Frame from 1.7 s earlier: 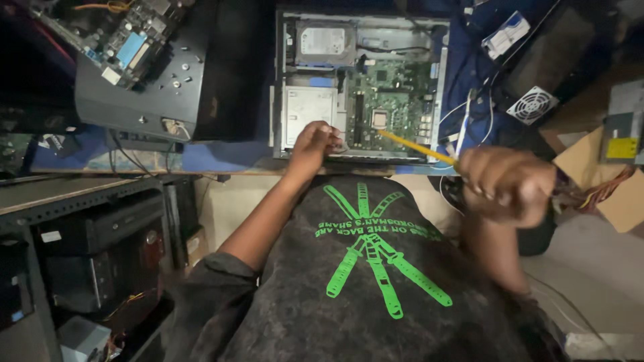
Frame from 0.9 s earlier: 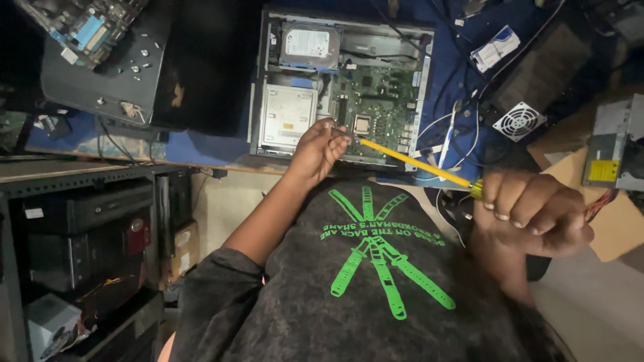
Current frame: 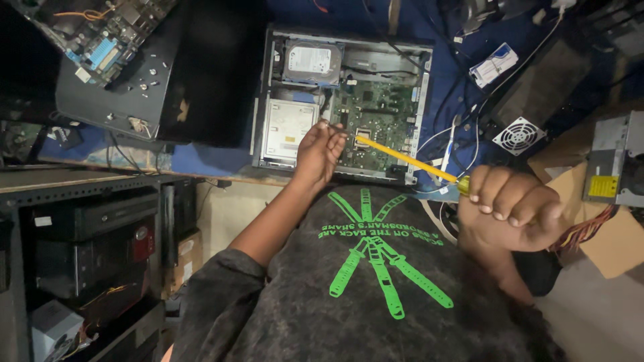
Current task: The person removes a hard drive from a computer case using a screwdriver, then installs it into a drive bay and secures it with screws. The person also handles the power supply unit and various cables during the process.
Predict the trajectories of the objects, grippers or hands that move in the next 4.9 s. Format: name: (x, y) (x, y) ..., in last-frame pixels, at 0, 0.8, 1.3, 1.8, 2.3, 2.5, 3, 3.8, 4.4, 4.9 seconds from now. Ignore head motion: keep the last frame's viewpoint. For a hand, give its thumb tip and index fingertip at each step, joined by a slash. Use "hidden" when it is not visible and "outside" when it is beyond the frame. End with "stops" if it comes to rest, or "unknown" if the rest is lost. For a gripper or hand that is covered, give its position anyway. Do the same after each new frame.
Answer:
long yellow screwdriver: (443, 175) (427, 160) (384, 108) (368, 91) (367, 92) (366, 93) (362, 83) (356, 69) (363, 83) (366, 80)
left hand: (324, 124)/(329, 125) (337, 125)/(347, 125) (363, 115)/(373, 102) (345, 108)/(358, 95) (346, 108)/(360, 97) (345, 111)/(358, 97) (360, 107)/(359, 88) (363, 90)/(359, 59) (366, 102)/(373, 97) (370, 98)/(371, 87)
right hand: (564, 210)/(517, 223) (528, 204)/(481, 207) (412, 99)/(412, 127) (374, 70)/(380, 96) (372, 73)/(375, 98) (370, 74)/(373, 99) (367, 58)/(363, 70) (354, 86)/(366, 69) (350, 84)/(369, 78) (350, 78)/(382, 73)

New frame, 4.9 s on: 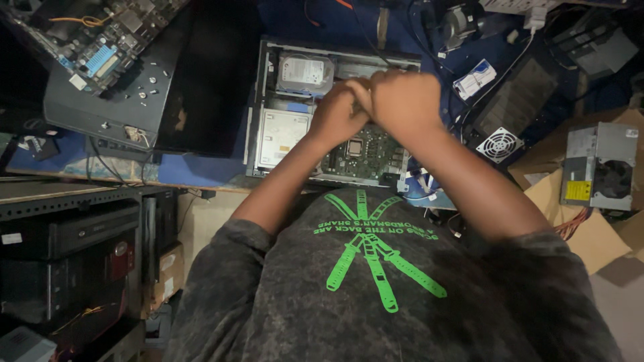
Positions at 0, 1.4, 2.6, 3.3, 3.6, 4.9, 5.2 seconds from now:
long yellow screwdriver: (366, 93) (376, 107) (428, 132) (443, 147) (435, 149) (441, 152) (445, 148)
small metal screw: hidden hidden hidden (309, 116) (309, 115) (313, 111) (321, 109)
left hand: (369, 110)/(370, 99) (230, 117)/(225, 106) (129, 95)/(127, 96) (296, 119)/(300, 115) (298, 118)/(301, 113) (306, 116)/(315, 112) (315, 115)/(321, 107)
right hand: (352, 90)/(382, 86) (366, 110)/(367, 97) (451, 140)/(456, 130) (501, 170)/(503, 158) (493, 170)/(493, 161) (499, 172)/(498, 166) (505, 172)/(507, 156)

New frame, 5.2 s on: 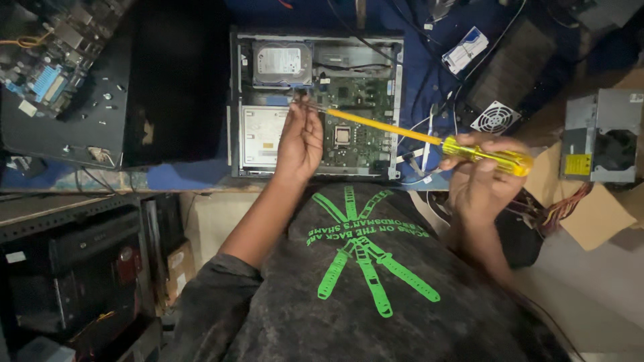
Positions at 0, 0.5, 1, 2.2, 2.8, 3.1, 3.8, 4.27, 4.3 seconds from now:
long yellow screwdriver: (427, 139) (460, 93) (427, 35) (414, 23) (417, 26) (416, 25) (426, 8) (428, 4) (430, 3)
left hand: (294, 108)/(300, 99) (308, 126)/(310, 123) (292, 139)/(285, 126) (297, 138)/(288, 125) (296, 138)/(289, 125) (296, 138)/(289, 123) (304, 132)/(297, 119) (415, 46)/(410, 14) (418, 42)/(414, 14)
right hand: (490, 162)/(493, 143) (512, 103)/(520, 93) (441, 26)/(448, 18) (422, 4)/(427, 2) (425, 5)/(431, 3) (428, 5)/(430, 4) (405, 10)/outside (389, 9)/outside (390, 8)/outside

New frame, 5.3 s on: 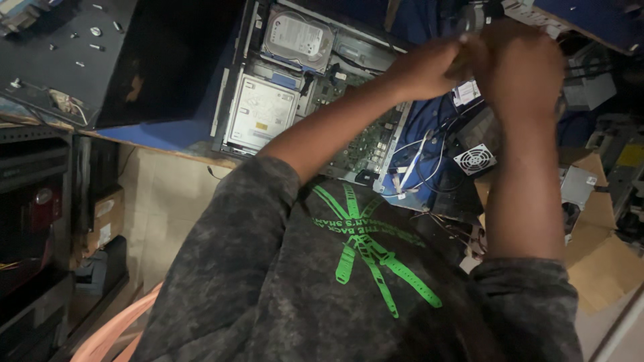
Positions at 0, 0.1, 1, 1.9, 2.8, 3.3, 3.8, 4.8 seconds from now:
long yellow screwdriver: (463, 60) (468, 58) (461, 58) (460, 55) (470, 39) (437, 84) (473, 126) (426, 235)
left hand: (472, 72)/(482, 57) (476, 64)/(483, 35) (473, 59)/(476, 39) (455, 56)/(475, 17) (288, 159)/(285, 146) (257, 173)/(254, 159) (1, 103)/outside (266, 151)/(271, 140)
right hand: (457, 44)/(484, 45) (470, 33)/(495, 42) (475, 35)/(498, 46) (469, 39)/(490, 45) outside/(467, 5) (488, 0)/(473, 37) (557, 118)/(522, 137) (530, 305)/(495, 290)

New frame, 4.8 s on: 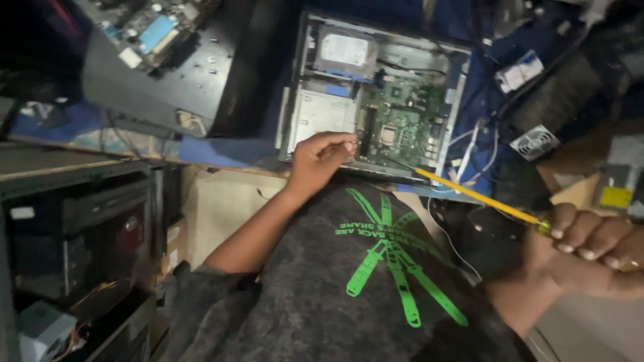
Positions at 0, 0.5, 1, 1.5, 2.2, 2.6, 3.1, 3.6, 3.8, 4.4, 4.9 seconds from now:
long yellow screwdriver: (513, 212) (504, 216) (497, 207) (490, 200) (488, 202) (501, 209) (480, 181) (464, 81) (454, 72) (447, 60) (447, 60)
small metal screw: hidden (366, 148) (374, 147) (371, 139) (366, 141) (371, 163) hidden hidden hidden hidden hidden
left hand: (346, 146)/(349, 136) (363, 140)/(364, 135) (365, 147)/(370, 139) (363, 144)/(366, 137) (358, 144)/(364, 137) (366, 162)/(372, 157) (373, 157)/(384, 139) (331, 144)/(332, 136) (335, 142)/(333, 133) stops
right hand: outside/(608, 258) outside/(584, 267) (643, 261)/(576, 255) (621, 244)/(563, 245) (618, 242)/(559, 244) (641, 254)/(581, 242) (586, 205)/(538, 201) (525, 67)/(503, 84) (508, 49)/(490, 67) (502, 35)/(482, 57) (497, 34)/(479, 57)

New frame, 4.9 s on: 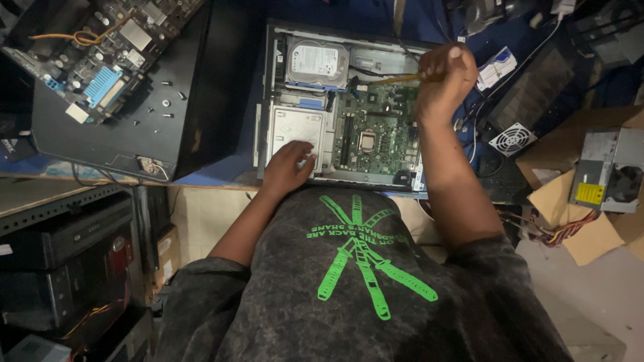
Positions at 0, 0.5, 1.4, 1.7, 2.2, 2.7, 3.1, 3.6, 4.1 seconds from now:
long yellow screwdriver: (413, 77) (397, 74) (395, 68) (390, 66) (395, 62) (395, 71) (394, 74) (395, 88) (454, 141)
left hand: (313, 157)/(311, 148) (320, 146)/(319, 134) (396, 82)/(398, 59) (396, 72)/(398, 31) (393, 78)/(408, 49) (405, 84)/(408, 74) (401, 79)/(409, 47) (399, 87)/(402, 74) (251, 147)/(244, 133)
right hand: (458, 52)/(443, 72) (426, 57)/(412, 56) (398, 70)/(409, 62) (402, 74)/(400, 58) (394, 61)/(409, 64) (397, 60)/(417, 66) (414, 81)/(414, 64) (405, 92)/(412, 83) (487, 151)/(493, 144)

